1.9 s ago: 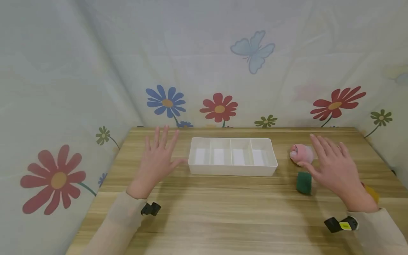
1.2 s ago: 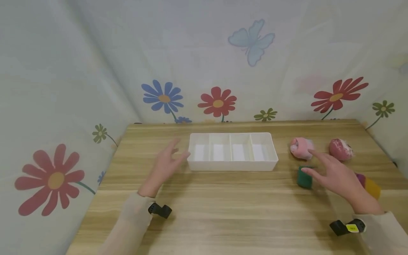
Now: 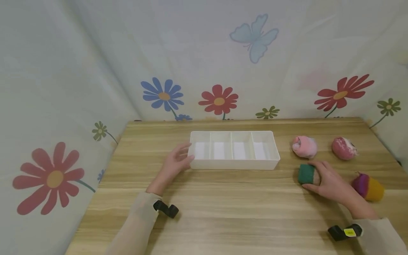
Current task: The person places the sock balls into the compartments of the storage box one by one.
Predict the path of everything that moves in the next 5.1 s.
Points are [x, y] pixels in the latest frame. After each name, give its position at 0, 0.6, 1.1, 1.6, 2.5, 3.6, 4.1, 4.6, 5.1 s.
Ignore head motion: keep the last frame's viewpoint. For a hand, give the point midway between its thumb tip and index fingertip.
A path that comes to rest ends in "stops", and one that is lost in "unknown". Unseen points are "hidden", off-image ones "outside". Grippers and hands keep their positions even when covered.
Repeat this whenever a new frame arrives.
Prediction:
green and beige sock ball: [309, 175] [302, 157] [291, 148] [280, 144] [265, 143] [262, 150] stops
right hand: [299, 173] [293, 157] [281, 148] [271, 144] [256, 144] [255, 144] [261, 143] [276, 142] [290, 142]

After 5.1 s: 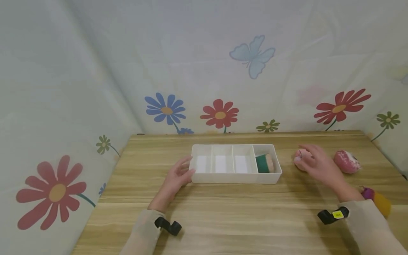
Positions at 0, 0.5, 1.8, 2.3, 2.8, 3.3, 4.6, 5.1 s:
light pink sock ball: [304, 159] [307, 160] [305, 159] [303, 159] [302, 160] [298, 156] [279, 150] [264, 151]
right hand: [291, 153] [299, 155] [296, 157] [294, 157] [293, 158] [290, 155] [271, 150] [257, 151]

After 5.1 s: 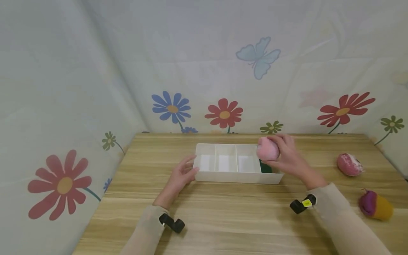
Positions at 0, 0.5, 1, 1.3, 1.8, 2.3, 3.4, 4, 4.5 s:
light pink sock ball: [268, 150] [254, 153] [248, 156] [247, 159] [247, 161] stops
right hand: [260, 150] [246, 153] [240, 156] [239, 157] [240, 156] [249, 151] [283, 154] [301, 158] [322, 161]

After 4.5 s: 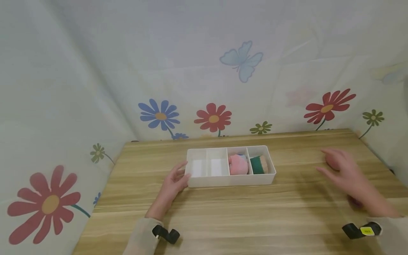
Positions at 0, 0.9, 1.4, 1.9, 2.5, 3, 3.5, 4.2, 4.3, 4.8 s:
purple and yellow sock ball: [357, 201] [357, 201] [357, 201] [365, 196] [365, 198] [364, 196] [360, 188] [343, 177] [342, 175] [333, 166]
right hand: [310, 159] [355, 171] [355, 183] [353, 192] [351, 194] [347, 193] [344, 187] [328, 173] [327, 172] [319, 166]

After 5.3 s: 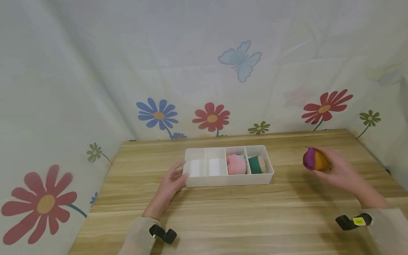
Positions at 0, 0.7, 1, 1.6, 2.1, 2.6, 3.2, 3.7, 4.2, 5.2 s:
purple and yellow sock ball: [316, 160] [301, 154] [295, 151] [282, 150] [270, 150] [260, 151] [247, 153] [236, 154] [226, 156] [217, 161]
right hand: [305, 160] [291, 153] [284, 151] [273, 151] [261, 150] [250, 151] [238, 153] [227, 154] [217, 157] [210, 159]

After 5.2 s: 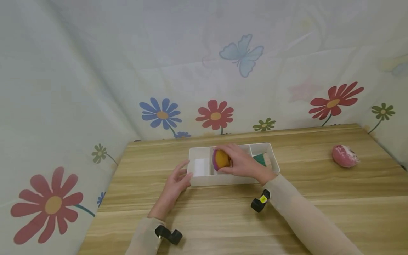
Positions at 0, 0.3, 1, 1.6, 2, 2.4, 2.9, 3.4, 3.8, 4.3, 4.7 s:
right hand: [213, 158] [215, 159] [212, 160] [210, 161] [212, 161] [212, 162] [213, 159] [213, 164] stops

